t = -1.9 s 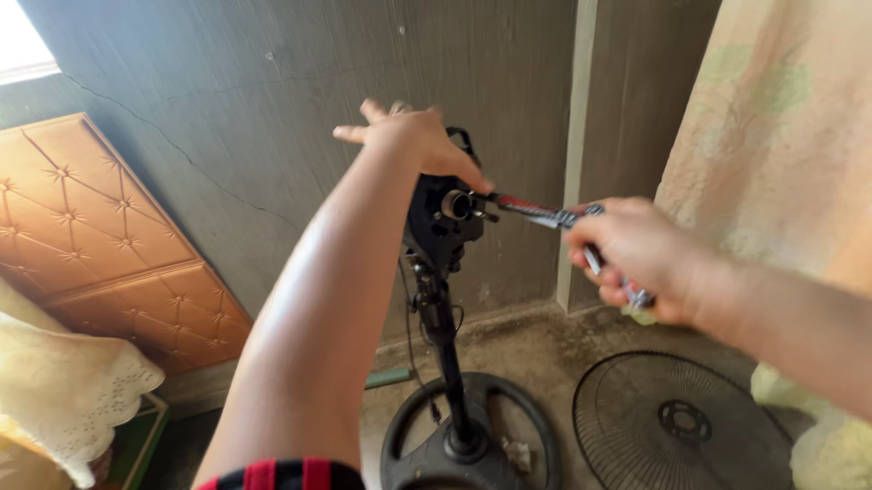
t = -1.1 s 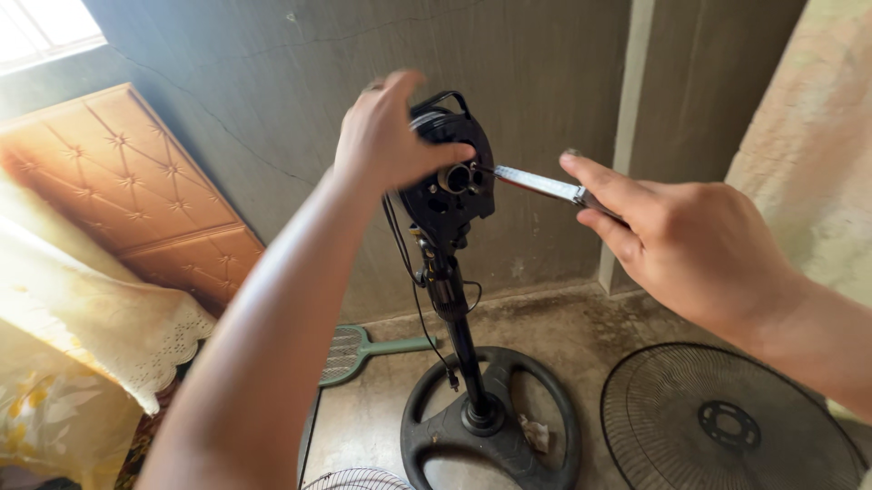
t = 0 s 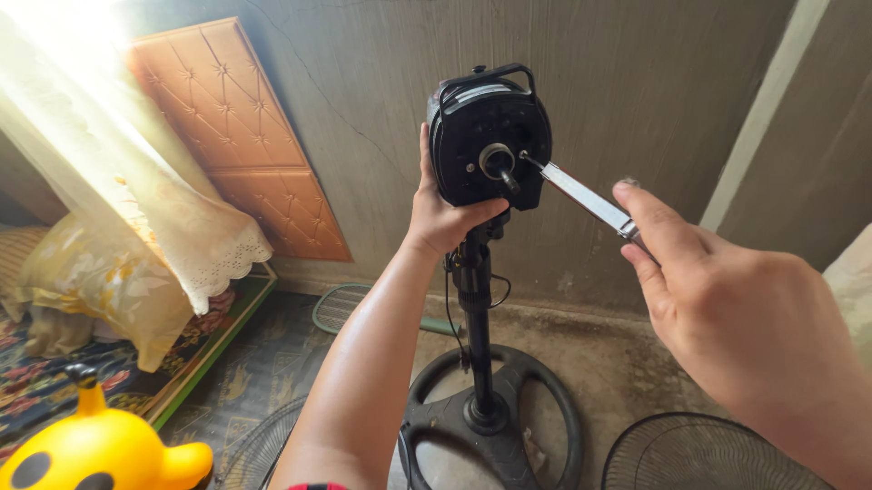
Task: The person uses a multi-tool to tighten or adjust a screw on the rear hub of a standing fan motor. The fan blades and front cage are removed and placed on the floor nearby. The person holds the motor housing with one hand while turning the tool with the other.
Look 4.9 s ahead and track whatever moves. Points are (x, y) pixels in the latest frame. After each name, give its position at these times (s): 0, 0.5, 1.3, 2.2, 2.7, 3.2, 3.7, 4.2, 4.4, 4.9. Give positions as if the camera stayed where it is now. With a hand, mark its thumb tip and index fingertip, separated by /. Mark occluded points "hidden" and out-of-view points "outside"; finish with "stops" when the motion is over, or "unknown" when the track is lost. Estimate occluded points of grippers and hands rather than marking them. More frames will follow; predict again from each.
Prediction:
silver and red multi-tool: (620, 223) (658, 230) (605, 221) (596, 259) (665, 190) (590, 265) (661, 190) (589, 252) (604, 206) (674, 170)
right hand: (626, 263)/(632, 192) (635, 243)/(637, 261) (676, 253)/(651, 206) (617, 312)/(643, 308) (676, 209)/(737, 218) (609, 322)/(637, 315) (680, 228)/(743, 222) (596, 314)/(671, 314) (609, 257)/(663, 254) (696, 183)/(751, 164)

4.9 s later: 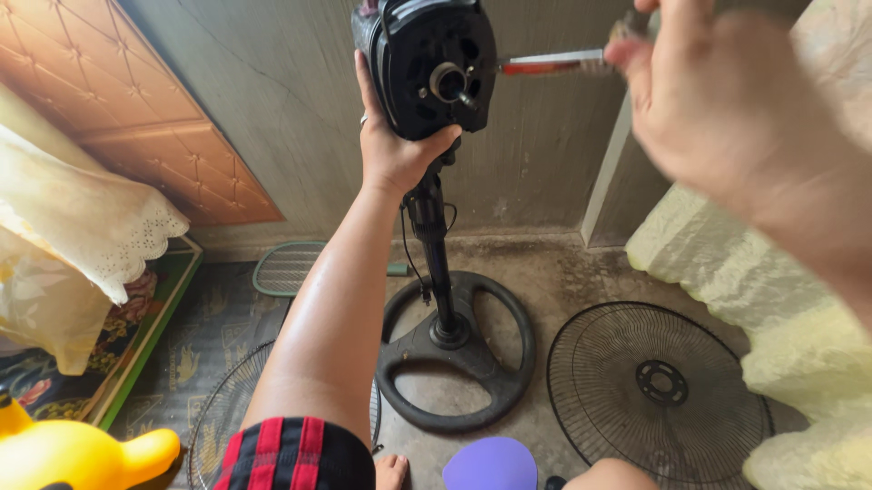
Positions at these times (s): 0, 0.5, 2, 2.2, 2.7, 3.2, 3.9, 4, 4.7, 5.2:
silver and red multi-tool: (599, 59) (548, 157) (551, 138) (582, 79) (576, 168) (537, 130) (563, 119) (559, 116) (576, 127) (552, 102)
right hand: (620, 68)/(662, 44) (548, 159)/(574, 183) (587, 174)/(564, 107) (591, 110)/(591, 78) (562, 201)/(581, 214) (586, 187)/(586, 142) (561, 150)/(566, 117) (559, 136)/(557, 126) (592, 102)/(556, 139) (554, 130)/(607, 134)

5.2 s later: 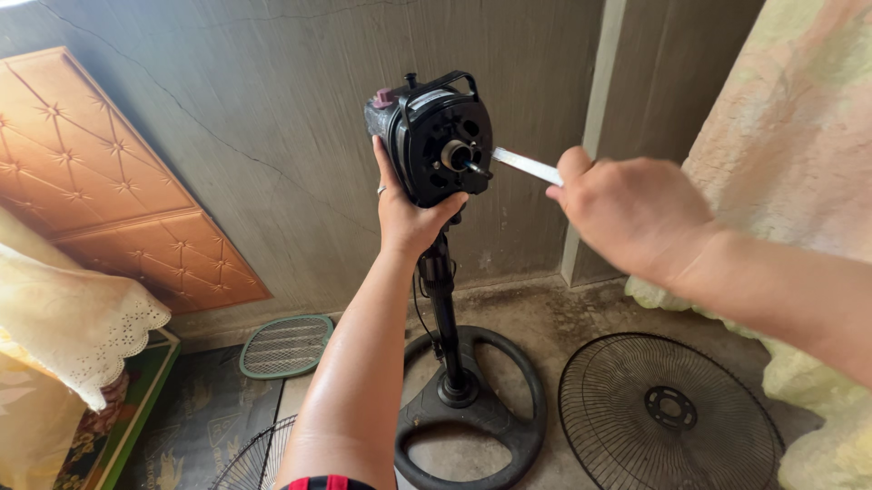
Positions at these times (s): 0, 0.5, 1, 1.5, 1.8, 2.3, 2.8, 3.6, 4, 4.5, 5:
silver and red multi-tool: (548, 173) (549, 188) (568, 195) (566, 201) (570, 200) (543, 213) (524, 199) (516, 196) (507, 178) (547, 206) (535, 218)
left hand: (462, 196)/(366, 136) (459, 198)/(364, 138) (460, 198)/(365, 138) (460, 197)/(366, 136) (458, 197)/(367, 136) (466, 202)/(366, 129) (444, 187)/(422, 83) (444, 184)/(419, 82) stops
right hand: (553, 194)/(597, 194) (546, 205)/(593, 213) (548, 168)/(559, 217) (550, 177)/(550, 212) (550, 176)/(552, 207) (546, 234)/(588, 242) (542, 226)/(585, 230) (532, 222)/(577, 227) (562, 186)/(563, 163) (537, 178)/(525, 213) (520, 244)/(543, 228)

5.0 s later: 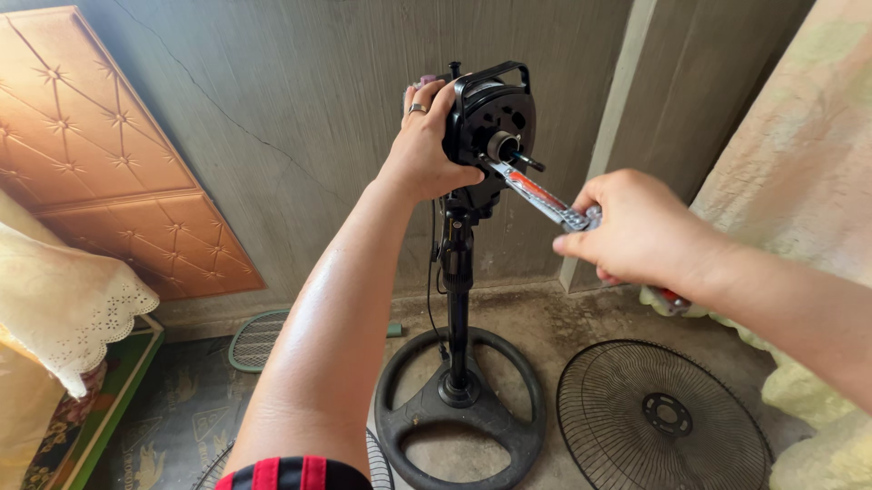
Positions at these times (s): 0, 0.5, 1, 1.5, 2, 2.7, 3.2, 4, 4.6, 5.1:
silver and red multi-tool: (572, 220) (572, 227) (570, 238) (565, 220) (569, 225) (567, 210) (579, 214) (587, 207) (579, 210) (567, 222)
left hand: (475, 178)/(458, 83) (476, 176)/(455, 78) (511, 226)/(528, 173) (521, 196)/(536, 176) (543, 209)/(537, 198) (456, 149)/(456, 91) (486, 88)/(462, 72) (488, 93)/(457, 77) (486, 96)/(458, 80) (494, 102)/(462, 80)
right hand: (557, 246)/(579, 231) (546, 196)/(540, 242) (542, 212)/(553, 238) (559, 255)/(596, 223) (598, 251)/(628, 270) (580, 254)/(623, 225) (584, 251)/(640, 252) (571, 250)/(619, 194) (586, 248)/(651, 209) (560, 262)/(605, 244)

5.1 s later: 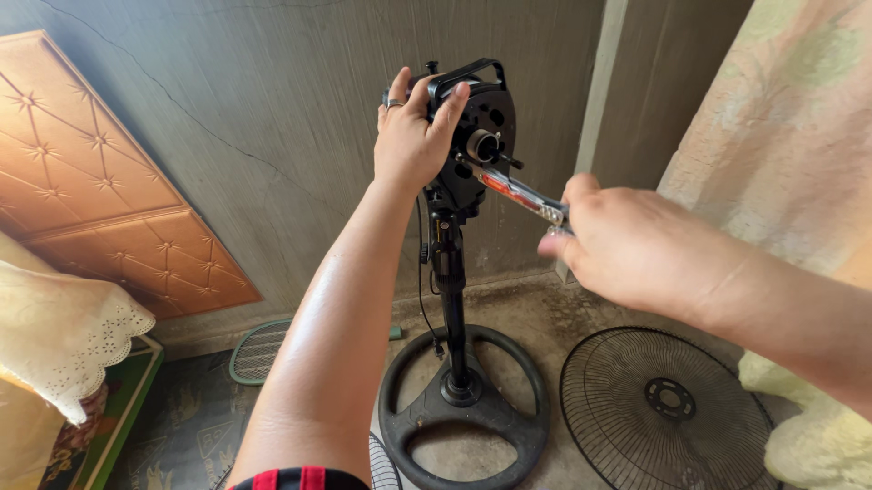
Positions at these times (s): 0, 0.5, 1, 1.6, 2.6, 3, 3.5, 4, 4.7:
silver and red multi-tool: (548, 210) (553, 213) (580, 198) (552, 194) (554, 205) (563, 223) (556, 224) (529, 213) (518, 201)
left hand: (470, 96)/(438, 76) (469, 142)/(442, 91) (466, 133)/(446, 86) (468, 132)/(447, 87) (472, 142)/(440, 86) (457, 190)/(437, 81) (527, 233)/(535, 196) (508, 211)/(525, 189) (453, 139)/(402, 62)
right hand: (542, 250)/(587, 230) (563, 260)/(597, 245) (580, 182)/(583, 225) (608, 219)/(624, 215) (561, 211)/(583, 227) (578, 218)/(557, 245) (562, 199)/(569, 243) (613, 251)/(583, 203) (597, 249)/(544, 198)

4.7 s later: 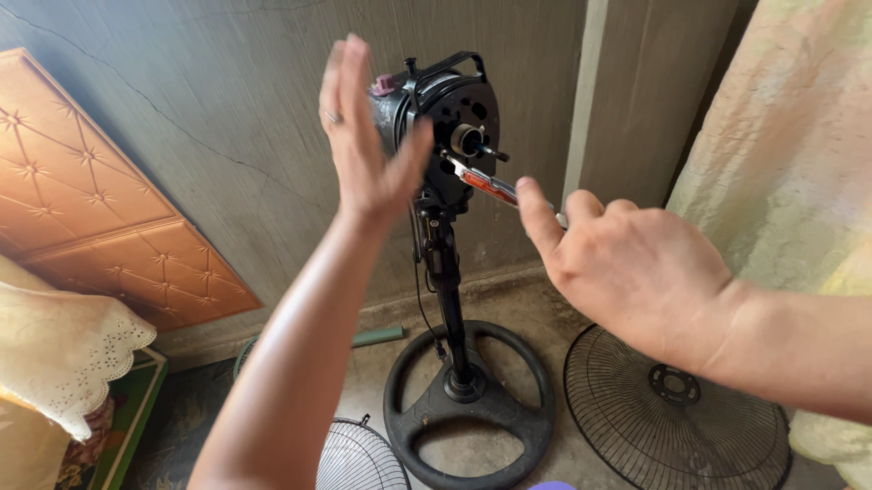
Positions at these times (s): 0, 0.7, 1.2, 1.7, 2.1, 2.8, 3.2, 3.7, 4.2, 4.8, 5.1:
silver and red multi-tool: (511, 195) (524, 186) (539, 197) (558, 201) (589, 200) (548, 183) (535, 230) (572, 234) (527, 182) (522, 184) (520, 183)
left hand: (440, 131)/(380, 52) (451, 110)/(426, 70) (456, 114)/(424, 69) (457, 113)/(424, 69) (457, 112)/(424, 68) (458, 112)/(424, 68) (457, 112)/(423, 70) (457, 108)/(425, 66) (446, 112)/(417, 75) stops
right hand: (597, 242)/(539, 189) (576, 245)/(553, 177) (557, 241)/(559, 182) (572, 174)/(536, 223) (593, 172)/(578, 215) (554, 196)/(575, 192) (534, 207)/(525, 241) (569, 245)/(587, 241) (548, 214)/(552, 180) stops

